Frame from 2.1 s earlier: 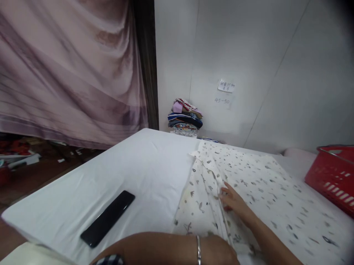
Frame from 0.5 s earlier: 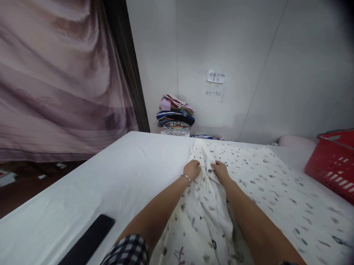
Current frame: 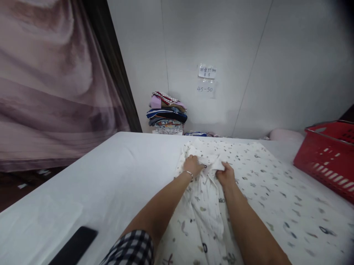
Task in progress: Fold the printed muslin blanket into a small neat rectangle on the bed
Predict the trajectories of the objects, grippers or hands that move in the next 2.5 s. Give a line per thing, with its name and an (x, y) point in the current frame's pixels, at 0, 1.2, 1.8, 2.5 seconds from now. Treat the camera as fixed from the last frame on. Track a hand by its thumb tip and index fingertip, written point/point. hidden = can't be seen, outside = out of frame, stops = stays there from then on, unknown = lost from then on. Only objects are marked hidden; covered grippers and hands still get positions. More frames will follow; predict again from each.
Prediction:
left hand: (204, 167)/(198, 160) (195, 143)/(197, 143) (206, 159)/(208, 152) (203, 161)/(207, 153)
right hand: (222, 163)/(223, 161) (228, 158)/(232, 153) (213, 156)/(215, 148) (209, 159)/(209, 150)

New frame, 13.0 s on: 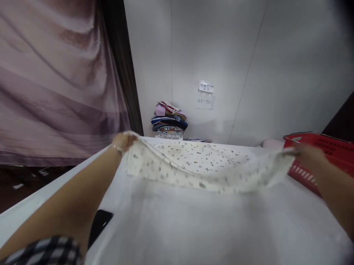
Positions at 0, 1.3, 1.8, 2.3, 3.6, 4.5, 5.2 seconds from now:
white printed muslin blanket: hidden (223, 203) (216, 201) (200, 201) (175, 200) (184, 192) (184, 191)
black smartphone: (99, 224) (99, 224) (99, 224) (99, 224) (99, 224) (74, 241) (38, 245)

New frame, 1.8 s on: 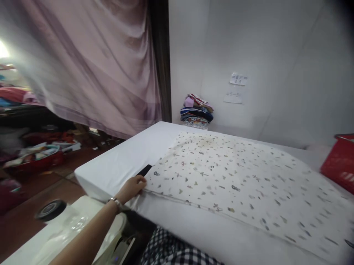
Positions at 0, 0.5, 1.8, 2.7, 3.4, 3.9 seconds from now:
white printed muslin blanket: (235, 177) (221, 170) (201, 165) (208, 162) (207, 163) (206, 160)
black smartphone: (143, 173) (143, 173) (143, 173) (135, 176) (120, 171) (120, 171)
left hand: (146, 184)/(145, 184) (146, 185)/(143, 178) (141, 189)/(140, 181) (134, 182)/(131, 174) (163, 155)/(162, 156) unknown

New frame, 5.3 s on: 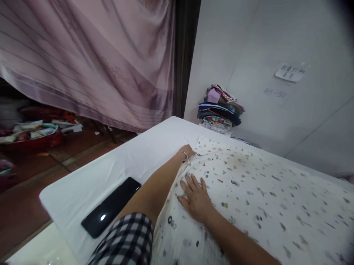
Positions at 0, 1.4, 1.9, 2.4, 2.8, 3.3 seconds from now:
white printed muslin blanket: (257, 202) (280, 229) (280, 240) (283, 244) (286, 248) (300, 256)
left hand: (196, 153)/(192, 153) (177, 188)/(175, 186) (168, 218)/(163, 223) (160, 237)/(154, 239) (160, 234)/(154, 230) (153, 228)/(152, 226)
right hand: (180, 198)/(181, 182) outside/(153, 252) outside outside outside outside

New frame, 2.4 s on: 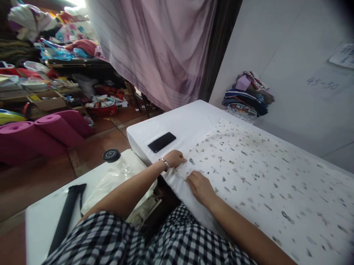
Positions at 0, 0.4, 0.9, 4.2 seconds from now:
white printed muslin blanket: (263, 173) (265, 177) (273, 184) (267, 173)
right hand: (188, 179)/(187, 183) (187, 184)/(186, 184) (194, 190)/(192, 187) (298, 264)/(299, 244)

